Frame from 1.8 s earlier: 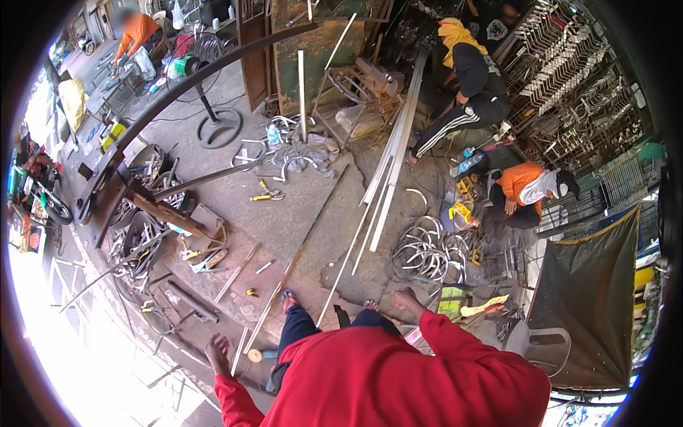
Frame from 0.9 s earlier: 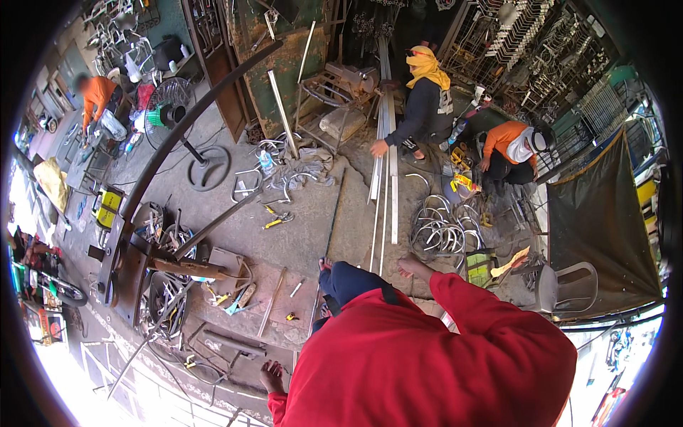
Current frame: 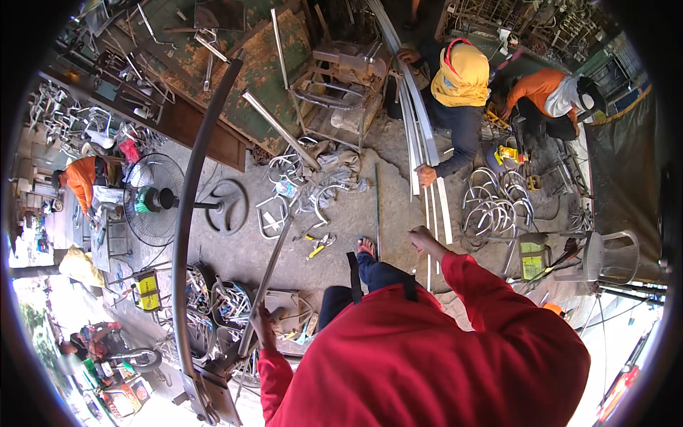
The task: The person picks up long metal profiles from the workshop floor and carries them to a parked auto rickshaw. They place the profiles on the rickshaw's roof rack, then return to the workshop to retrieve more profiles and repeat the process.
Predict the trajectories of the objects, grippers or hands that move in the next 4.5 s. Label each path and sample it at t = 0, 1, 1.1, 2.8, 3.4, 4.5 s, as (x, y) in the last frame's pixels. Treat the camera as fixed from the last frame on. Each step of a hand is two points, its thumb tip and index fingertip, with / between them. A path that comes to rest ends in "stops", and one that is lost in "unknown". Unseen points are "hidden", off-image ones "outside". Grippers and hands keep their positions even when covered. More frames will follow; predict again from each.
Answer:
left hand: (259, 303)/(267, 312) (307, 167)/(309, 177) (310, 169)/(312, 178) (373, 219)/(367, 223) (437, 250)/(427, 249) (433, 370)/(435, 364)
right hand: (405, 233)/(410, 242) (411, 298)/(407, 302) (409, 299)/(404, 303) (357, 333)/(352, 329) (342, 348)/(339, 343) (331, 324)/(334, 318)

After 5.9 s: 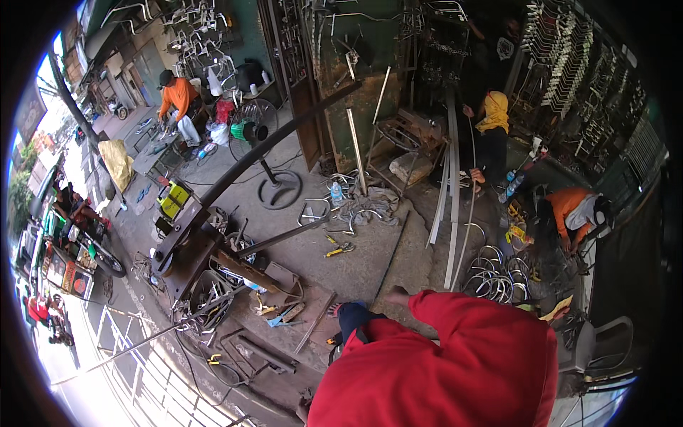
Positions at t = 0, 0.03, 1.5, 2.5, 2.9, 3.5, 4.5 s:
left hand: (303, 397)/(301, 394) (302, 396)/(299, 393) outside/(392, 423) outside outside outside (254, 419)/(264, 421)
right hand: (383, 299)/(392, 297) (385, 301)/(395, 299) (319, 315)/(327, 313) (283, 324)/(290, 325) (271, 328)/(278, 327) (284, 328)/(291, 330) (218, 297)/(222, 297)

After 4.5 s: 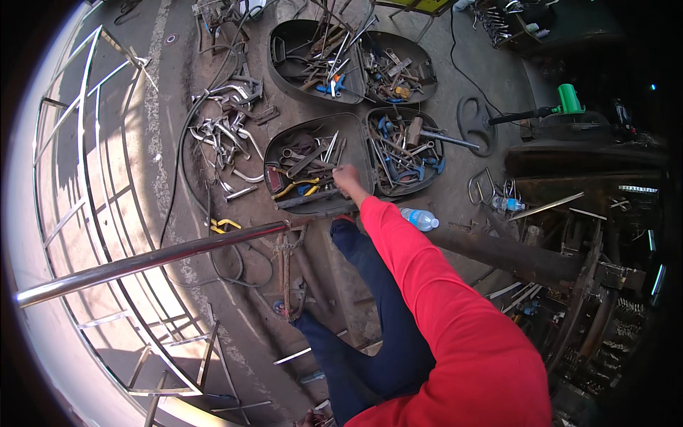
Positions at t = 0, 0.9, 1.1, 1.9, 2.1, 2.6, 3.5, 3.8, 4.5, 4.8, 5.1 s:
dark brown rag: (303, 144) (316, 153) (317, 154) hidden hidden hidden hidden hidden hidden hidden hidden
left hand: (305, 409)/(312, 408) (301, 406)/(310, 406) (294, 409)/(303, 409) (274, 406)/(281, 405) (281, 415)/(287, 414) (329, 414)/(330, 411) outside outside outside/(114, 426) (99, 406)/(104, 408) (89, 374)/(93, 376)
right hand: (336, 169)/(337, 173) (343, 159)/(341, 163) (355, 164)/(354, 166) (384, 241)/(383, 237) (332, 244)/(335, 239) (196, 333)/(203, 332) (150, 371)/(155, 363) (130, 367)/(133, 361) (115, 358)/(121, 360) (82, 331)/(88, 331) (38, 285)/(44, 285)

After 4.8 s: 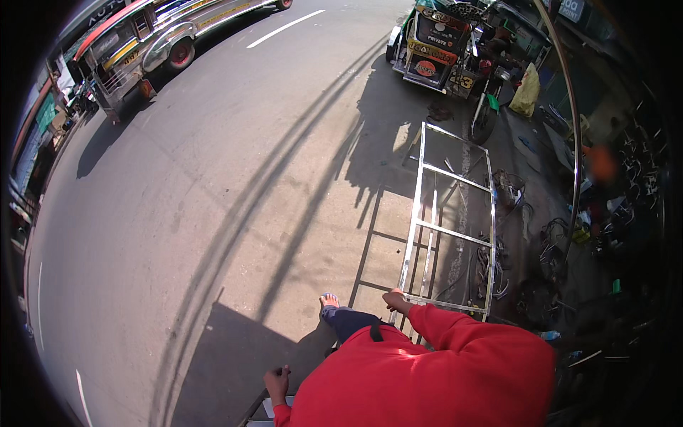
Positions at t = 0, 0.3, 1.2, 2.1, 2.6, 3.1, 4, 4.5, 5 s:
left hand: (288, 366)/(288, 371) (260, 323)/(265, 330) (303, 105)/(301, 109) (324, 65)/(325, 67) (338, 52)/(338, 53) (344, 50)/(344, 51) (410, 8)/(408, 11) outside (438, 2)/outside
right hand: (382, 296)/(386, 301) (387, 225)/(387, 232) (378, 180)/(375, 187) (394, 107)/(391, 108) (400, 75)/(398, 79) (405, 36)/(406, 39) outside (438, 3)/outside (441, 5)/(446, 1)

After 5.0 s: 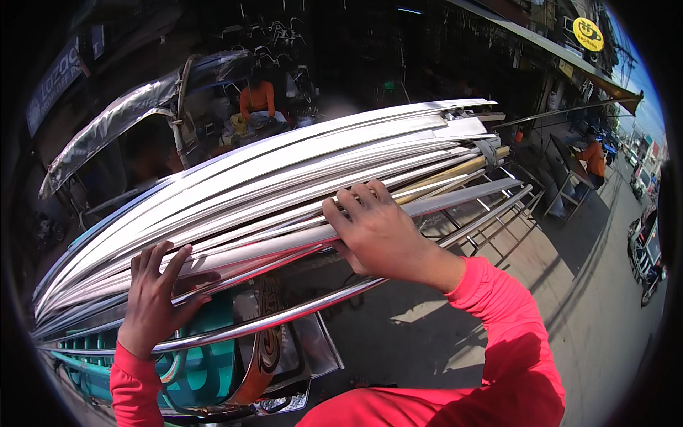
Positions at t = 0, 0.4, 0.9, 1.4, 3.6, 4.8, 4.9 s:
bunch of long flat metal profiles: (277, 197) (234, 211) (257, 197) (231, 201) (126, 392) (123, 267) (129, 263)
left hand: (200, 297)/(186, 249) (171, 306)/(161, 273) (144, 286)/(137, 270) (137, 231)/(131, 221) unknown
right hand: (344, 244)/(331, 206) (332, 156)/(333, 122) (303, 159)/(326, 140) (297, 133)/(335, 147) unknown

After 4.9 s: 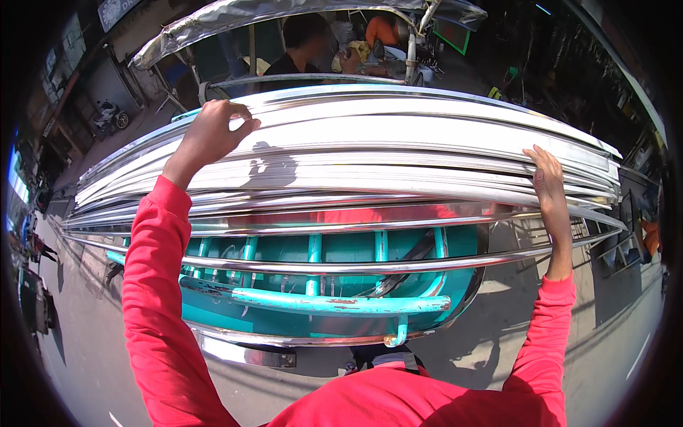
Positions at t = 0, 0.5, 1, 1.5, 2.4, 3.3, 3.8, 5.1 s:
bunch of long flat metal profiles: (374, 155) (403, 166) (448, 169) (444, 172) (445, 176) (460, 186) (451, 182) (322, 196)
left hand: (258, 125)/(247, 124) (280, 139)/(275, 122) (283, 178)/(282, 154) (282, 181)/(277, 167) (273, 217)/(266, 169) (274, 225)/(267, 171) (296, 227)/(286, 161) (324, 220)/(309, 163)
right hand: (534, 172)/(530, 153) (509, 180)/(516, 151) (491, 174)/(506, 160) (489, 180)/(505, 158) (494, 189)/(513, 173) (511, 213)/(527, 174) (506, 189)/(526, 177) (535, 212)/(537, 186)

